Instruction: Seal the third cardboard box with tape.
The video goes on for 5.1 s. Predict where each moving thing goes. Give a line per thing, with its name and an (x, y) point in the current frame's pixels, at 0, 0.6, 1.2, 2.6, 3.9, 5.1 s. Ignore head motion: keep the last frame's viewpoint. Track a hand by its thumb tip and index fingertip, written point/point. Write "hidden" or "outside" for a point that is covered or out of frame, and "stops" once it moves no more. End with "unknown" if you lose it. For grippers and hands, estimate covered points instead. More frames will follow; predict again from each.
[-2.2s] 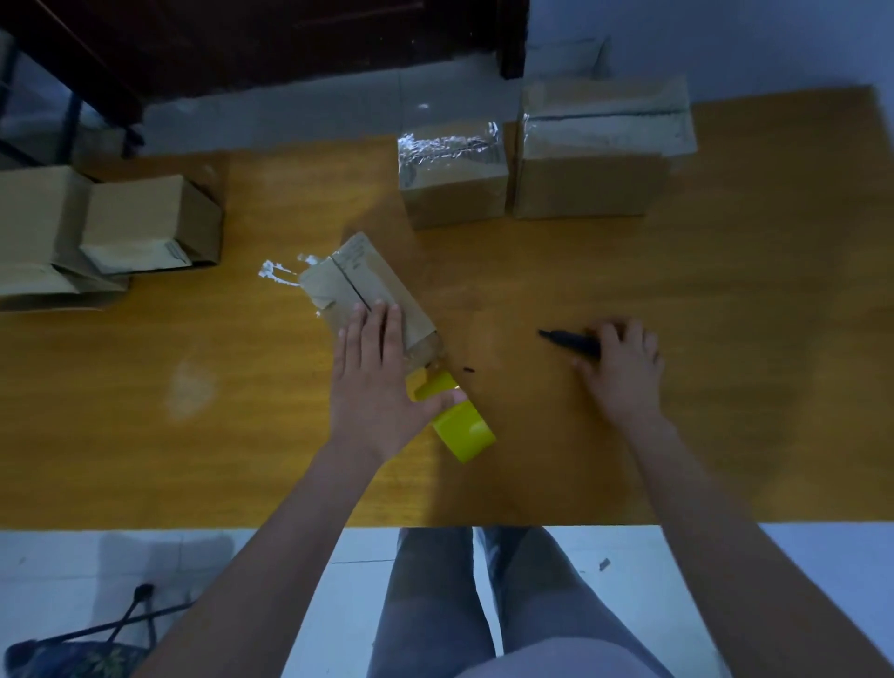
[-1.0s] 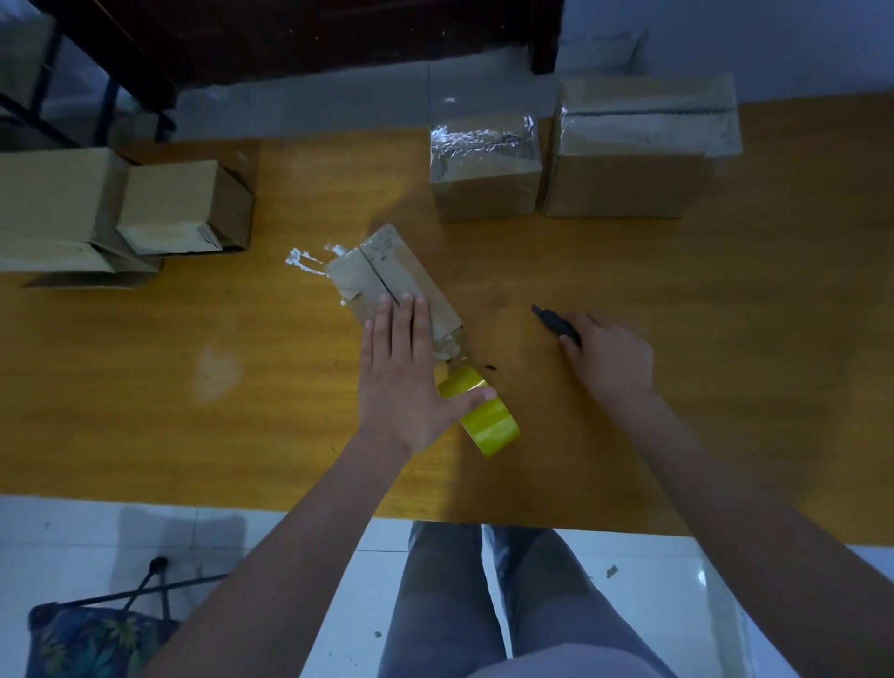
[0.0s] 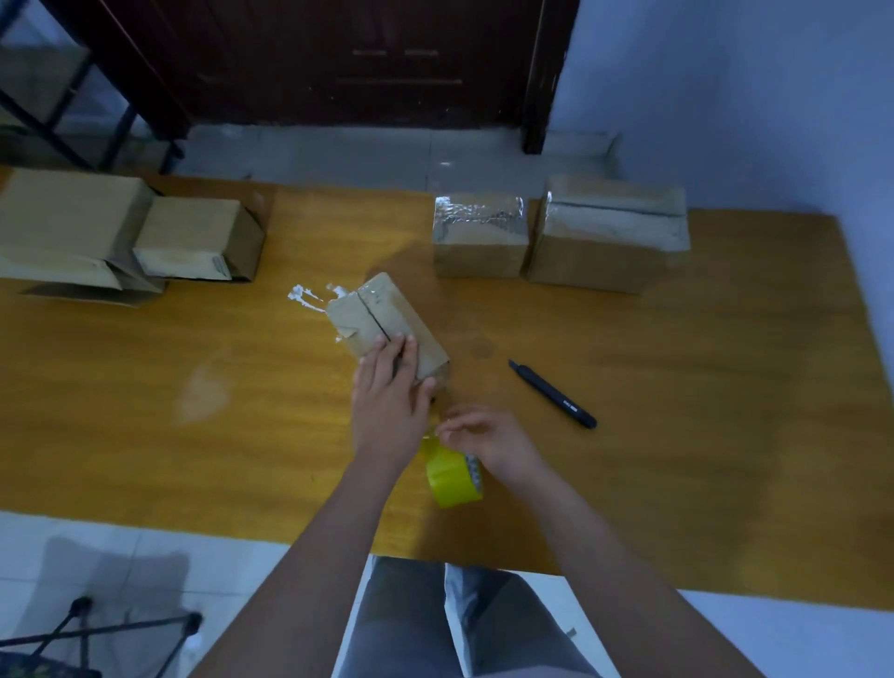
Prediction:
small oblong cardboard box: (387, 333) (388, 330) (387, 357) (369, 369) (403, 358) (372, 331)
yellow tape roll: (453, 472) (502, 483) (516, 447) (442, 447) (442, 443) (436, 421)
left hand: (427, 376)/(408, 341) (450, 371)/(412, 341) (449, 343)/(407, 329) (471, 266)/(455, 295) (454, 296)/(447, 315) (443, 364)/(444, 312)
right hand: (440, 435)/(435, 427) (498, 451)/(494, 446) (520, 416)/(512, 407) (457, 372)/(471, 441) (452, 388)/(455, 418) (439, 406)/(430, 417)

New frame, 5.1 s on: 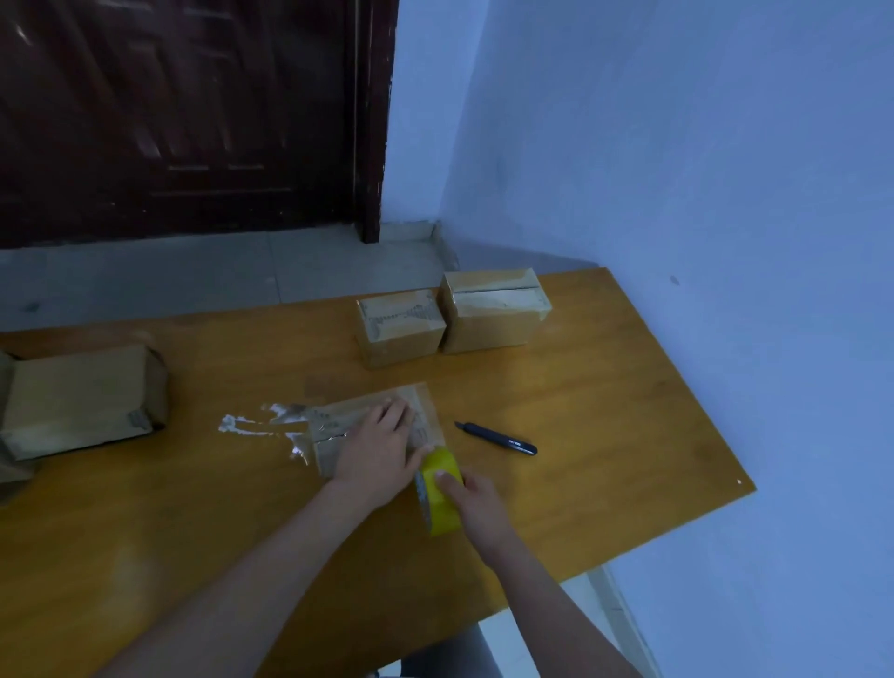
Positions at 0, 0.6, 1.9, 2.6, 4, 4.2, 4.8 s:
yellow tape roll: (439, 491) (443, 517) (444, 516) (437, 532) (436, 506) (437, 506) (443, 518)
black utility knife: (496, 438) (496, 438) (512, 462) (519, 472) stops
left hand: (436, 438)/(410, 396) (440, 472)/(409, 394) (443, 474)/(414, 396) (430, 448)/(412, 430) (439, 385)/(427, 393) (440, 382)/(430, 393) (444, 463)/(425, 450)
right hand: (438, 476)/(430, 490) (454, 453)/(458, 466) (512, 466)/(516, 456) (433, 499)/(432, 499) (426, 474)/(422, 472) (426, 474)/(423, 471) (443, 484)/(438, 482)

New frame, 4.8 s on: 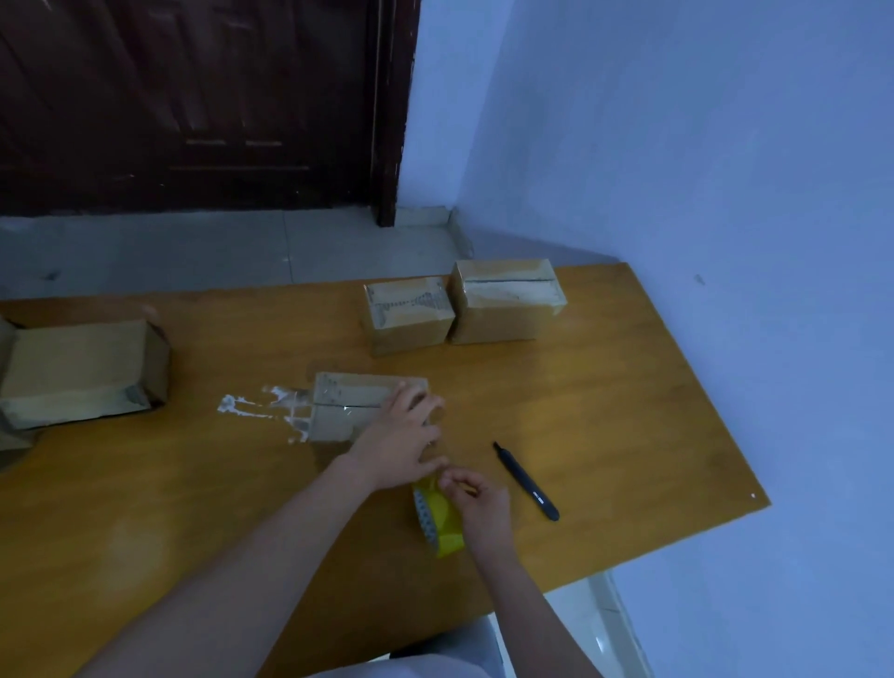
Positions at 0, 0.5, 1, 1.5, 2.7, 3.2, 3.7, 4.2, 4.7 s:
small oblong cardboard box: (369, 410) (366, 410) (385, 407) (385, 410) (360, 433) (378, 441) (378, 441) (378, 441) (376, 433)
yellow tape roll: (439, 516) (456, 515) (475, 501) (503, 499) (501, 471) (494, 430) (476, 386) (455, 473) (445, 480)
left hand: (443, 459)/(424, 444) (430, 451)/(433, 439) (384, 490)/(410, 489) (386, 447)/(398, 369) (458, 426)/(457, 413) (483, 357)/(468, 377) (435, 306)/(430, 311) (411, 357)/(411, 375) (410, 359)/(405, 382)
right hand: (440, 481)/(436, 479) (468, 490)/(462, 485) (486, 485)/(480, 479) (516, 482)/(513, 473) (508, 458)/(506, 453) (502, 356)/(505, 322) (489, 373)/(497, 419) (453, 438)/(471, 472) (445, 436)/(463, 469)

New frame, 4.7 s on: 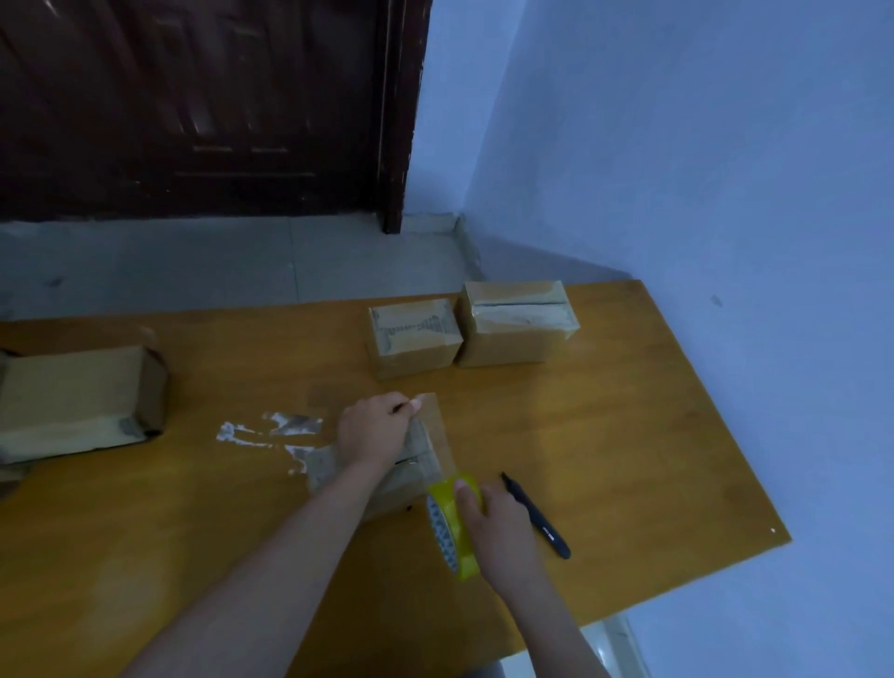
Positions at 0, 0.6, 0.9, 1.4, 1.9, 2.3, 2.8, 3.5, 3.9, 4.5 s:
yellow tape roll: (453, 526) (454, 529) (453, 532) (447, 533) (432, 549) (436, 565) stops
black utility knife: (536, 516) (536, 516) (536, 516) (536, 516) (536, 516) (536, 516) (536, 516) (488, 553) (510, 521) (541, 549)
left hand: (416, 392)/(411, 414) (412, 398)/(412, 411) (410, 408)/(410, 424) (396, 416)/(398, 429) (425, 425)/(428, 430) (442, 540)/(425, 487) (443, 547)/(433, 460) (444, 534)/(434, 446) stops
right hand: (453, 479)/(472, 517) (453, 483)/(468, 518) (453, 491)/(469, 525) (446, 500)/(452, 531) (437, 524)/(426, 536) (435, 544)/(429, 568) (476, 517)/(480, 518) (493, 557)/(481, 537) (510, 518)/(511, 521) (429, 527)/(426, 519)

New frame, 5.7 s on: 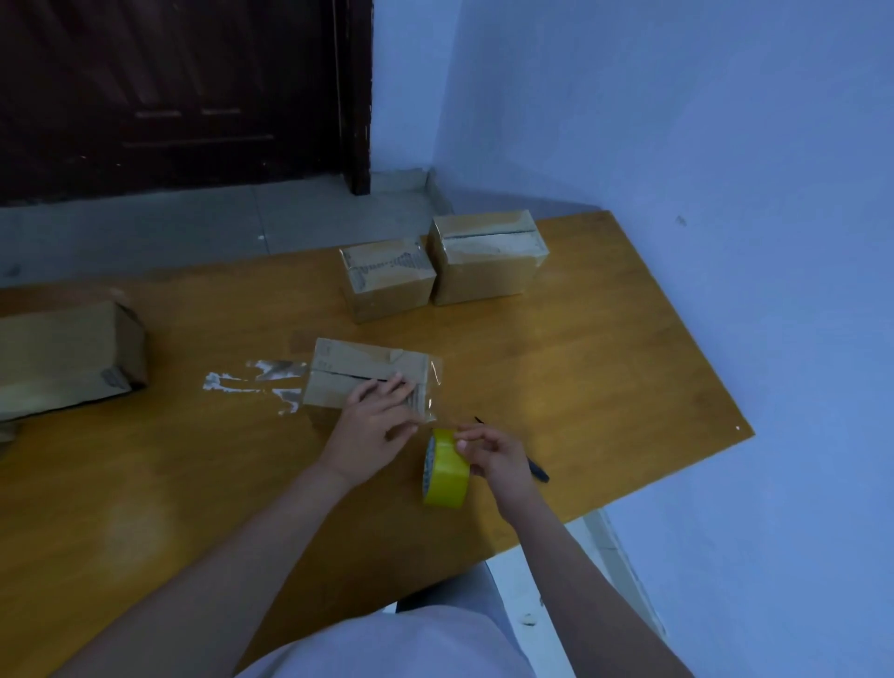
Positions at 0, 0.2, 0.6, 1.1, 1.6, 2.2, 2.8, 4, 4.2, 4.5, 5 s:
small oblong cardboard box: (366, 380) (367, 380) (370, 381) (355, 376) (321, 380) stops
yellow tape roll: (446, 468) (447, 461) (452, 455) (470, 466) (460, 414) (455, 404) (453, 396) stops
left hand: (416, 428)/(419, 427) (411, 441)/(415, 434) (415, 442)/(418, 434) (397, 440)/(400, 422) (380, 411)/(383, 398) (385, 413)/(388, 399) (394, 404)/(395, 387) (384, 412)/(389, 407) (386, 406)/(384, 411) (379, 395)/(375, 380) (381, 396)/(373, 386)
right hand: (456, 446)/(454, 441) (458, 438)/(456, 434) (460, 429)/(459, 426) (461, 420)/(457, 422) (437, 357)/(439, 356) (436, 356)/(433, 342) (415, 408)/(390, 384) (404, 421)/(397, 413) (400, 427)/(398, 415) stops

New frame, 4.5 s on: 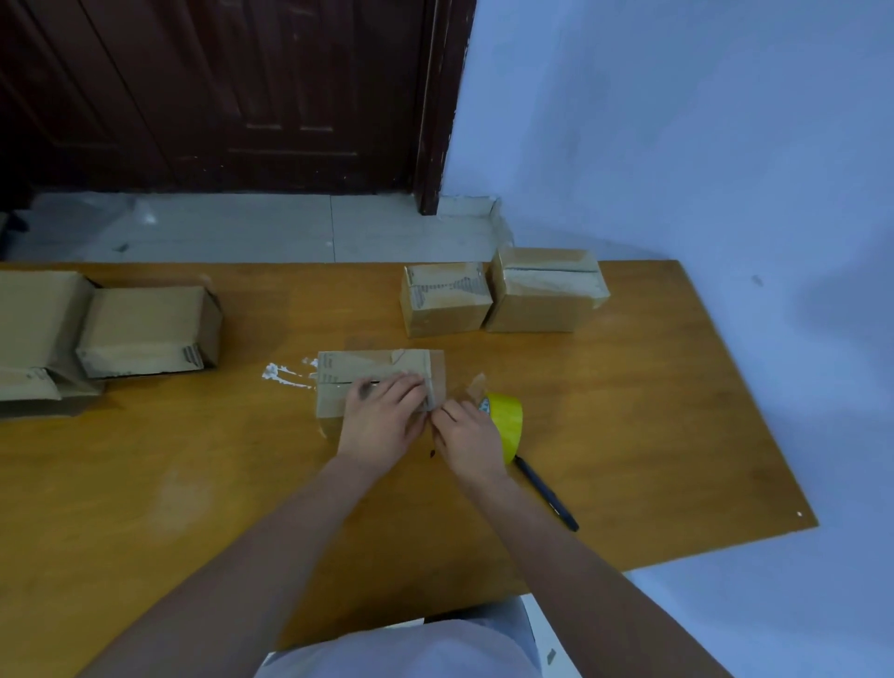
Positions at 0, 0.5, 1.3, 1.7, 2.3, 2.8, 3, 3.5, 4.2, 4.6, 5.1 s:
small oblong cardboard box: (374, 389) (373, 387) (371, 390) (373, 391) (373, 389) (372, 389) (371, 390) (373, 389) (370, 387) (384, 352) (591, 332)
left hand: (421, 412)/(419, 396) (422, 412)/(416, 402) (412, 444)/(417, 400) (415, 439)/(417, 403) (406, 416)/(419, 386) (399, 417)/(418, 386) (397, 413)/(418, 383) (399, 418)/(419, 382) (321, 358)/(328, 348) (340, 352)/(332, 351) (552, 330)/(535, 311)
right hand: (437, 448)/(437, 437) (438, 442)/(434, 441) (421, 387)/(418, 366) (432, 363)/(422, 330) (430, 387)/(423, 396) (434, 409)/(440, 408) (449, 432)/(452, 420) (437, 415)/(464, 390) (444, 355)/(455, 378) (434, 344)/(430, 349) (626, 340)/(620, 341)

